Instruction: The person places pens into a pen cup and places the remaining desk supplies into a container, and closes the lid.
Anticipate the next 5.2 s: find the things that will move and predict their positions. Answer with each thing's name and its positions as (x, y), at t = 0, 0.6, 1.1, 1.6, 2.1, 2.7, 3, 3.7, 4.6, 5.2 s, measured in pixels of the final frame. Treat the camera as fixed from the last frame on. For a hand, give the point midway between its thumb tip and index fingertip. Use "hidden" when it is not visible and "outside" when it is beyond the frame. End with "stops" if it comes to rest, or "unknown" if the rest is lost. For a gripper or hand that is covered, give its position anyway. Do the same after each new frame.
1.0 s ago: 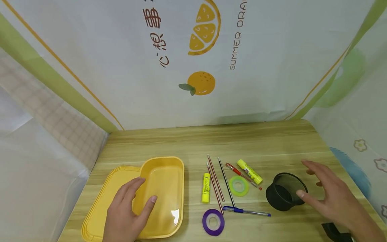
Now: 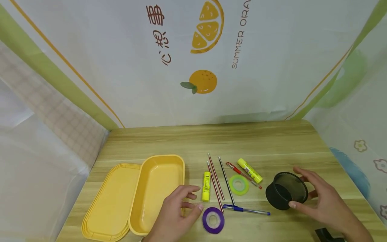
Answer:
blue pen: (247, 210) (247, 210) (247, 210) (247, 210) (249, 210) (248, 206) (247, 205) (241, 195) (263, 175) (276, 182)
left hand: (200, 198) (223, 205) (228, 206) (230, 207) (233, 214) (234, 205) (234, 204) (232, 189) (250, 167) (269, 170)

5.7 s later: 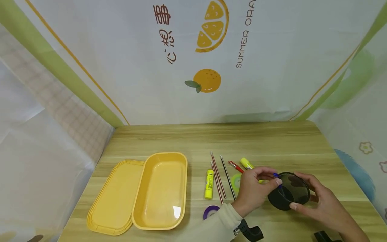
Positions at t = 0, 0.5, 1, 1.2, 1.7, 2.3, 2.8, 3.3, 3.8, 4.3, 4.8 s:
left hand: (278, 177) (278, 177) (266, 171) (255, 171) (229, 164) (210, 158) (212, 159) (211, 163) (212, 165) (213, 165) (212, 168)

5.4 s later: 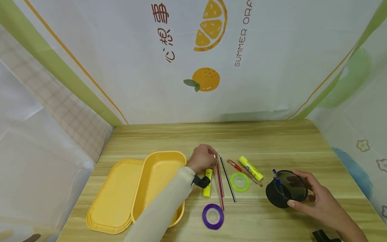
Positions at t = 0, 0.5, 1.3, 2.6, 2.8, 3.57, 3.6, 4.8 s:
red striped pencil: (220, 184) (220, 182) (226, 174) (236, 159) (238, 157) (251, 154) (251, 154) (273, 174)
left hand: (215, 159) (216, 157) (218, 151) (222, 141) (223, 139) (233, 136) (234, 136) (264, 157)

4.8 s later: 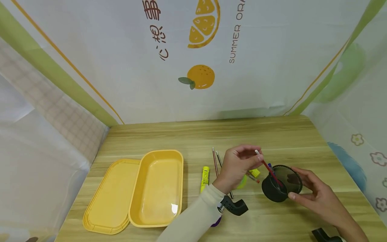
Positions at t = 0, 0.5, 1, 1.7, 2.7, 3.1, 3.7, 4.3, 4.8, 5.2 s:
red striped pencil: (269, 170) (272, 177) stops
left hand: (260, 154) (265, 163) (267, 167) (246, 157) (216, 146) (211, 146) (210, 149) (213, 153) stops

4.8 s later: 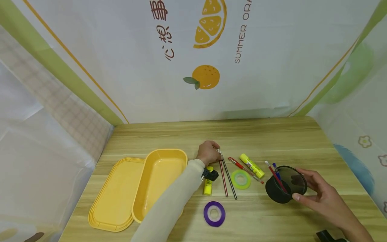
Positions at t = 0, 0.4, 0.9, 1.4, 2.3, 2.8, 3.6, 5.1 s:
red striped pencil: (223, 173) (224, 174) (223, 173) (223, 169) (225, 167) (228, 160) (248, 161) (272, 173)
left hand: (219, 154) (218, 155) (217, 153) (219, 148) (219, 142) (218, 135) (230, 135) (259, 156)

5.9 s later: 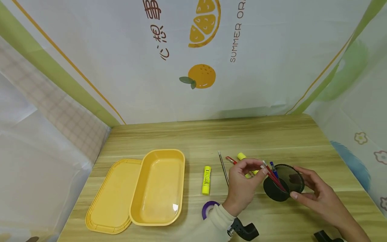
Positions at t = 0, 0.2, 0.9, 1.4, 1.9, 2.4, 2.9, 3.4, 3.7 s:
left hand: (264, 167) (262, 165) (247, 159) (234, 159) (228, 162) (225, 165) stops

